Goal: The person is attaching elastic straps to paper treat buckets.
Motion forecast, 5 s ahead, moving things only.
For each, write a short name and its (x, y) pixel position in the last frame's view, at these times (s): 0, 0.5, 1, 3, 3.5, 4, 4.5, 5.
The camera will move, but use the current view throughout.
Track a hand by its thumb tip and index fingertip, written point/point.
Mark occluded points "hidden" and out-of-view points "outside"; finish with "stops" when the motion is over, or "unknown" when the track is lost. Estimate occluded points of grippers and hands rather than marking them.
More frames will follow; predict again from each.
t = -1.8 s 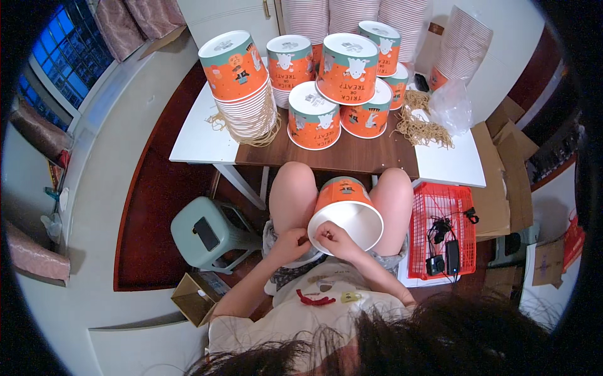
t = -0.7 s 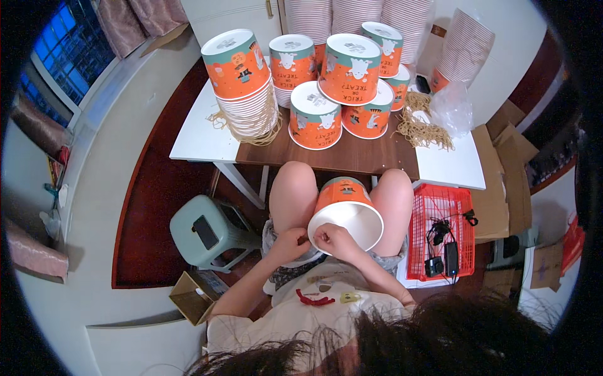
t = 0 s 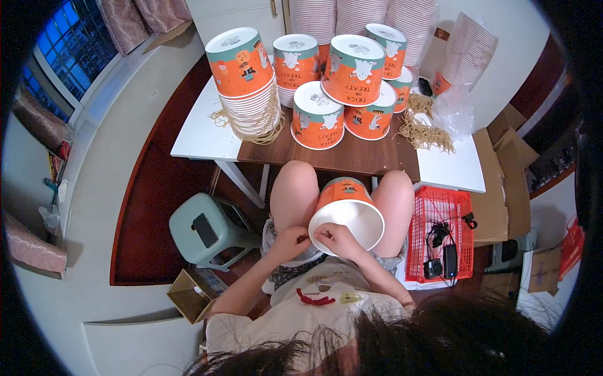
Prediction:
tan elastic strap: hidden hidden (336, 220) (311, 159) (322, 202) (326, 212) (318, 225) (318, 225)
left hand: (310, 241)/(310, 236) (304, 243)/(303, 240) (304, 232)/(305, 231) (324, 213)/(324, 214) (316, 209)/(317, 208) (312, 208)/(313, 210) (315, 216)/(313, 215) (316, 212)/(311, 212)
right hand: (318, 236)/(318, 235) (325, 246)/(323, 234) (334, 250)/(334, 238) (312, 135)/(313, 138) (325, 205)/(325, 200) (337, 214)/(339, 212) (320, 235)/(320, 232) (323, 224)/(324, 220)

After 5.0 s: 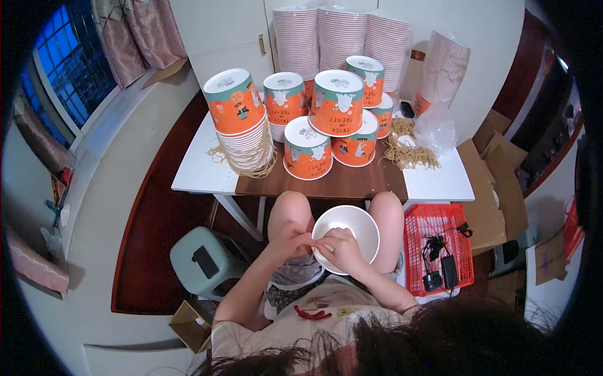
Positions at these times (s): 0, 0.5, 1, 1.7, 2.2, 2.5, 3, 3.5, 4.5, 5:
left hand: (311, 236)/(306, 237) (312, 256)/(310, 250) (308, 247)/(309, 242) (311, 248)/(310, 243) (310, 249)/(305, 241) (312, 251)/(306, 239) (313, 249)/(308, 238) stops

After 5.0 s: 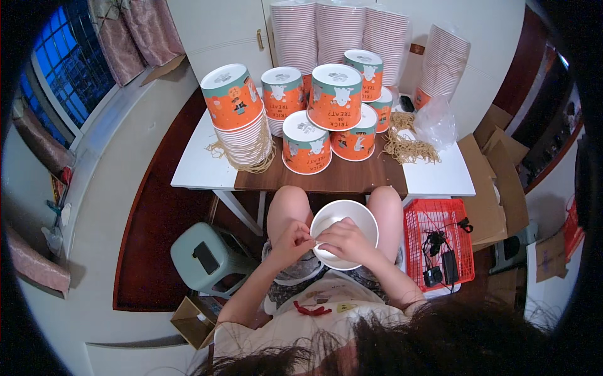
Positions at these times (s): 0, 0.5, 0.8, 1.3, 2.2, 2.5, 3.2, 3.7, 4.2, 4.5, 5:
tan elastic strap: (318, 244) (315, 240) (314, 241) (321, 233) (332, 218) (333, 218) (333, 218) (332, 217) (333, 218) (332, 218) (328, 232)
left hand: (315, 243)/(307, 233) (306, 238)/(306, 228) (305, 230)/(304, 225) (347, 225)/(351, 223) (314, 246)/(311, 241) (315, 246)/(312, 241) (312, 244)/(311, 241) (311, 242)/(314, 240) (312, 243)/(314, 241) (308, 245)/(310, 243) (303, 244)/(304, 242)

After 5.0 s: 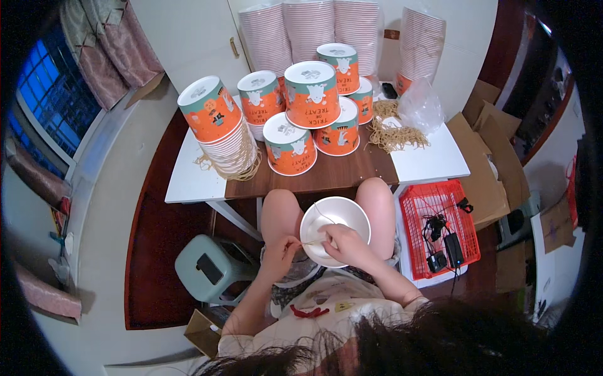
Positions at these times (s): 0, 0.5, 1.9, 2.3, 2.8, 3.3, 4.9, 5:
orange paper treat bucket: (335, 231) (336, 230) (340, 230) (339, 231) (337, 232) (333, 231) (335, 249) (334, 249)
tan elastic strap: (319, 231) (313, 212) hidden hidden (348, 203) (330, 238) (370, 225) (369, 226)
left hand: (296, 246)/(297, 243) (306, 247)/(302, 240) (299, 248)/(295, 237) (298, 242)/(297, 231) (308, 237)/(310, 237) (333, 204)/(339, 192) (313, 237)/(310, 234) (312, 237)/(310, 234)
right hand: (325, 243)/(324, 240) (313, 241)/(314, 238) (290, 239)/(288, 232) (289, 243)/(285, 236) (395, 176)/(390, 171) (444, 217)/(438, 205) (356, 195)/(348, 188) (354, 198)/(345, 195)

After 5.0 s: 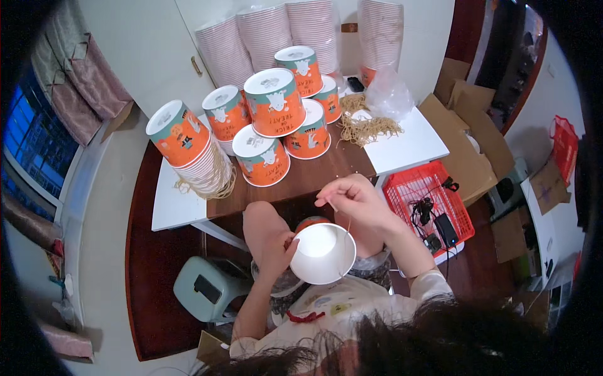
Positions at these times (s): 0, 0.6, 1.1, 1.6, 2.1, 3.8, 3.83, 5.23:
tan elastic strap: (349, 226) (307, 237) (300, 239) (299, 238) (299, 239) (306, 228) (305, 227) (317, 237)
left hand: (298, 242)/(295, 240) (292, 248)/(289, 248) (293, 247)/(289, 247) (293, 248)/(289, 248) (293, 248)/(289, 248) (294, 223)/(292, 221) (298, 226)/(297, 224) (291, 229)/(290, 229)
right hand: (328, 200)/(318, 198) (302, 240)/(303, 239) (299, 240)/(300, 238) (298, 239)/(300, 237) (297, 241)/(301, 240) (316, 234)/(314, 230) (316, 232)/(314, 229) (288, 262)/(290, 259)

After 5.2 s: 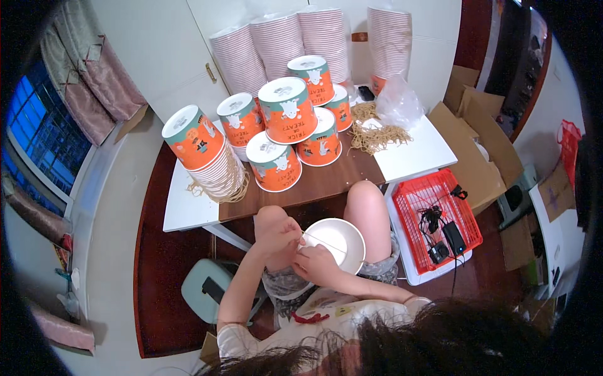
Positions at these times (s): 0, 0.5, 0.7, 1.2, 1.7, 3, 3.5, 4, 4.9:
tan elastic strap: (325, 243) (308, 235) (307, 238) (299, 240) (299, 239) (307, 241) stops
left hand: (301, 234)/(300, 234) (303, 235)/(302, 235) (302, 236)/(301, 233) (292, 248)/(291, 242) (294, 240)/(296, 237) (301, 242)/(302, 243) stops
right hand: (297, 266)/(298, 263) (304, 243)/(305, 237) (304, 243)/(304, 238) (306, 241)/(307, 239) (306, 242)/(306, 239) (309, 243)/(308, 238) (308, 251)/(310, 247) (309, 249)/(309, 244) (310, 246)/(310, 246)

